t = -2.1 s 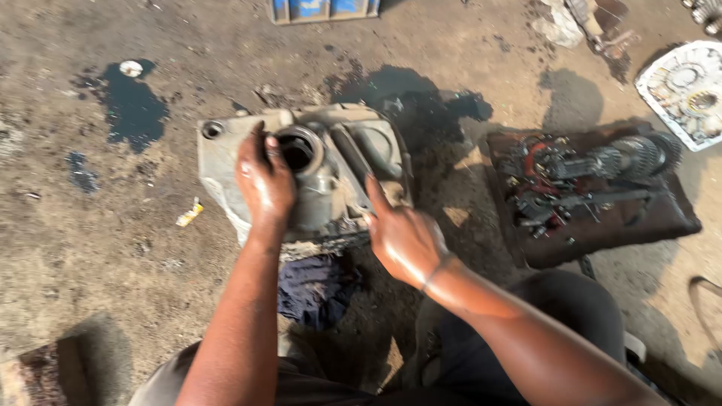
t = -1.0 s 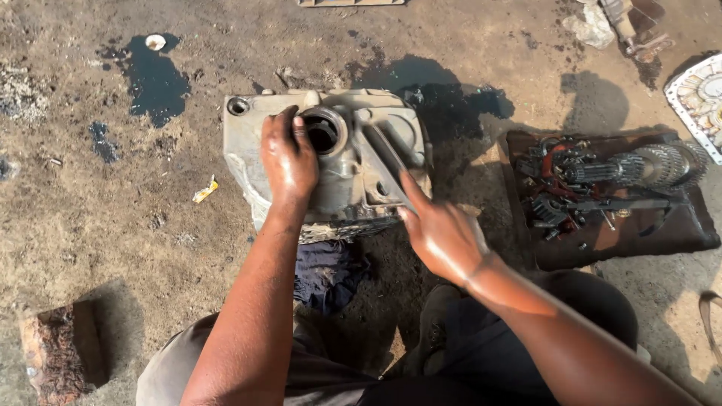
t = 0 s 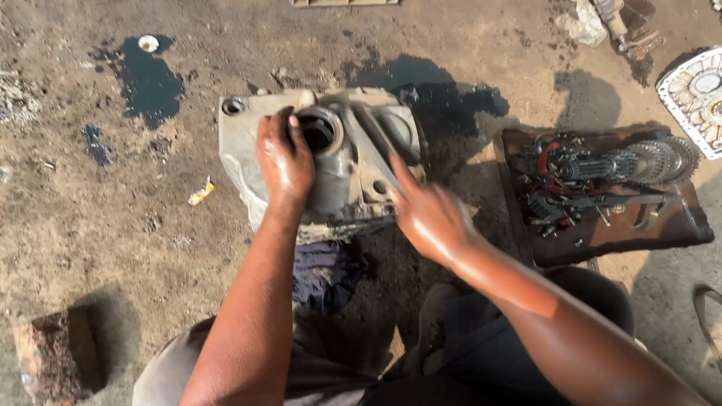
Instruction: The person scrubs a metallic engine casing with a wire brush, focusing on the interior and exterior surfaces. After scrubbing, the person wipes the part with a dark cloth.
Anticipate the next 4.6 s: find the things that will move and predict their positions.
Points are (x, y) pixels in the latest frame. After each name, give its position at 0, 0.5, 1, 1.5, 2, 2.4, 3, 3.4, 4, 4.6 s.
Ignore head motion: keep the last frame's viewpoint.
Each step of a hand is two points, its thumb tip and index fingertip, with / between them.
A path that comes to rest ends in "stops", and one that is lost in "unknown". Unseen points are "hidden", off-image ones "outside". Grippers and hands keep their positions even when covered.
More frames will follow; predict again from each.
wire brush: (375, 147) (368, 124) (347, 94) (346, 95) (346, 96) (363, 134) (341, 86) (345, 89) (343, 81) (345, 97)
left hand: (290, 116)/(288, 109) (290, 111)/(288, 104) (289, 111)/(285, 104) (290, 112)/(288, 105) (292, 110)/(288, 103) (293, 114)/(287, 106) (291, 109)/(288, 103) (291, 107)/(290, 105) (278, 103)/(290, 110) (269, 104)/(283, 107)
right hand: (400, 200)/(401, 151) (387, 186)/(391, 142) (368, 150)/(373, 103) (359, 139)/(369, 99) (368, 154)/(376, 110) (381, 185)/(388, 139) (358, 145)/(367, 90) (372, 155)/(371, 100) (372, 131)/(364, 75) (391, 166)/(372, 107)

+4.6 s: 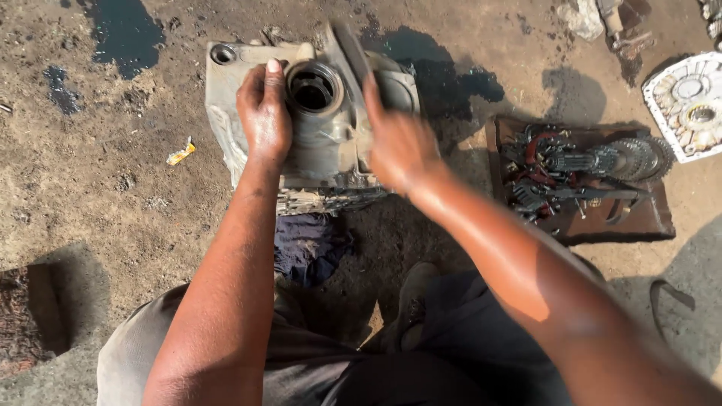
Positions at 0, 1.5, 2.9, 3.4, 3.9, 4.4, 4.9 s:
wire brush: (353, 65) (376, 150) (368, 103) (365, 93) (363, 87) (359, 78) (356, 75)
left hand: (272, 62)/(285, 69) (295, 66)/(294, 71) (291, 64)/(296, 76) (291, 65)/(295, 66) (291, 64)/(291, 62) (293, 63)/(287, 59) (300, 65)/(287, 66)
right hand: (392, 145)/(380, 80) (375, 188)/(379, 197) (368, 130)/(365, 146) (357, 122)/(352, 135) (361, 110)/(358, 133) (355, 104)/(354, 132) (355, 97)/(354, 126)

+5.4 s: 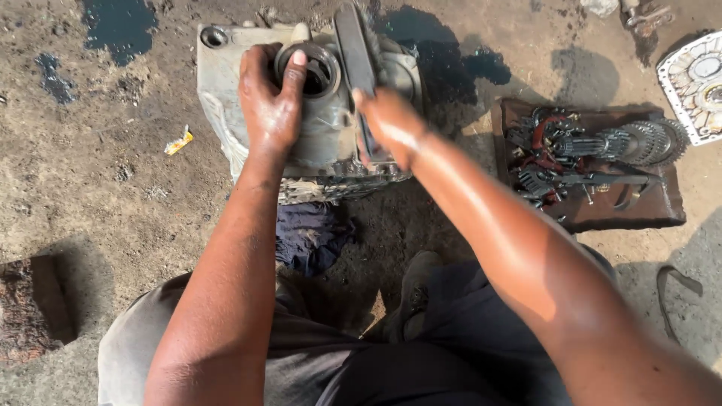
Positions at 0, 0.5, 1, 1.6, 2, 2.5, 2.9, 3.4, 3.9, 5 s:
wire brush: (357, 65) (355, 84) (348, 61) (355, 58) (356, 60) (354, 71) (366, 74) (331, 33) (328, 32) (340, 156)
left hand: (301, 53)/(280, 57) (296, 51)/(276, 54) (279, 44)/(277, 58) (274, 41)/(283, 58) (270, 44)/(282, 52) (257, 40)/(266, 42) (258, 39)/(251, 33) (269, 39)/(254, 22) (265, 38)/(259, 22) (217, 53)/(196, 79)
right hand: (356, 90)/(352, 112) (358, 116)/(354, 138) (350, 93)/(338, 121) (350, 84)/(334, 114) (351, 76)/(344, 106) (386, 130)/(396, 112) (396, 141)/(385, 92) (375, 103)/(354, 53) (363, 103)/(345, 46) (387, 188)/(362, 154)

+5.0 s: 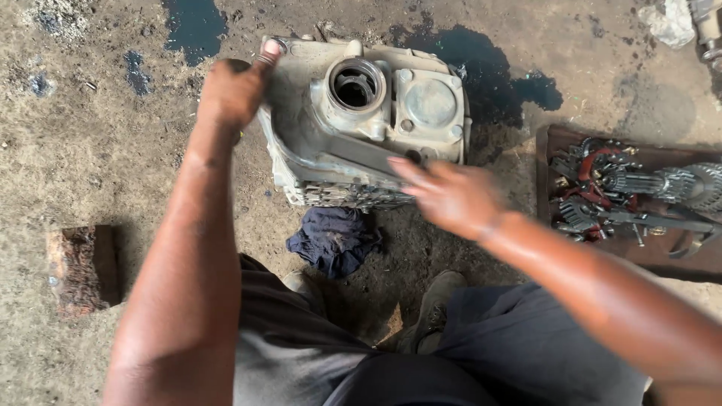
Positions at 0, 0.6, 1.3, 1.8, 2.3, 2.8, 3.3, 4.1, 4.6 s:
wire brush: (372, 160) (385, 172) (419, 169) (444, 164) (457, 166) (464, 162) (459, 159) (471, 158) (473, 162)
left hand: (274, 56)/(254, 77) (251, 37)/(245, 60) (274, 45)/(264, 55) (350, 90)/(320, 54) (366, 85)/(336, 47) (358, 70)/(337, 44) (354, 71)/(338, 49) (338, 66)/(328, 52) (349, 69)/(336, 51)
right hand: (414, 196)/(394, 160) (410, 224)/(404, 177) (445, 198)/(428, 167) (467, 192)/(450, 162) (485, 195)/(465, 165) (490, 187)/(468, 158) (492, 182)/(469, 153) (500, 184)/(475, 153) (501, 185)/(477, 160)

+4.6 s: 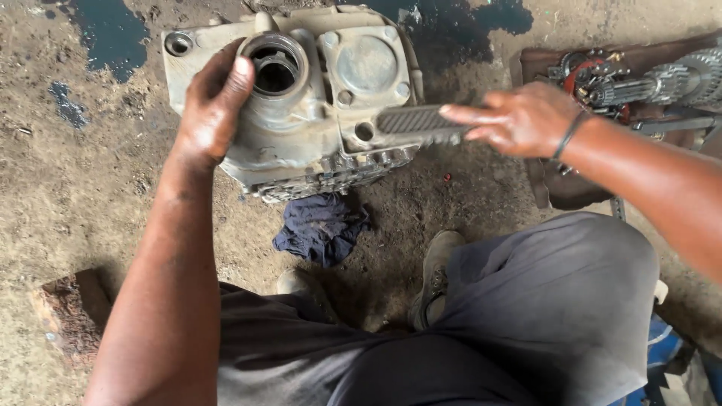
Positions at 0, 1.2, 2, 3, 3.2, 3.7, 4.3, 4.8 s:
wire brush: (426, 122) (387, 128) (351, 136) (361, 133) (360, 135) (371, 135) (333, 139) (341, 137)
metal engine casing: (301, 103) (297, 102) (304, 108) (300, 107) (295, 106) (292, 107) (292, 105) (287, 104)
left hand: (249, 62)/(241, 42) (246, 54)/(241, 38) (256, 66)/(244, 47) (251, 63)/(244, 43) (242, 60)/(240, 42) (228, 64)/(226, 49) (243, 61)/(242, 47) (238, 79)/(241, 47)
right hand: (461, 139)/(431, 118) (443, 140)/(405, 120) (397, 154)/(366, 131) (404, 154)/(376, 127) (404, 160)/(378, 125) (412, 139)/(427, 127) (391, 142)/(402, 141) (409, 139)/(420, 141)

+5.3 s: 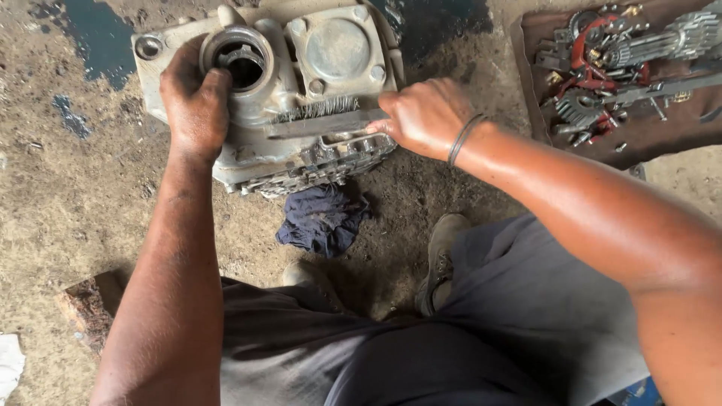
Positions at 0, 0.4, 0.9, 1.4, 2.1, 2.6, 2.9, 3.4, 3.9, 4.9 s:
wire brush: (327, 122) (349, 118) (352, 117) (339, 119) (346, 116) (351, 110) (378, 104) (384, 120) (359, 130) (370, 112)
right hand: (395, 120)/(408, 120) (395, 125)/(426, 109) (398, 131)/(431, 113) (388, 133)/(428, 119) (389, 120)/(432, 101) (394, 112)/(441, 94) (421, 111)/(468, 95) (427, 118)/(471, 105) (400, 138)/(450, 132) (415, 121)/(453, 100)

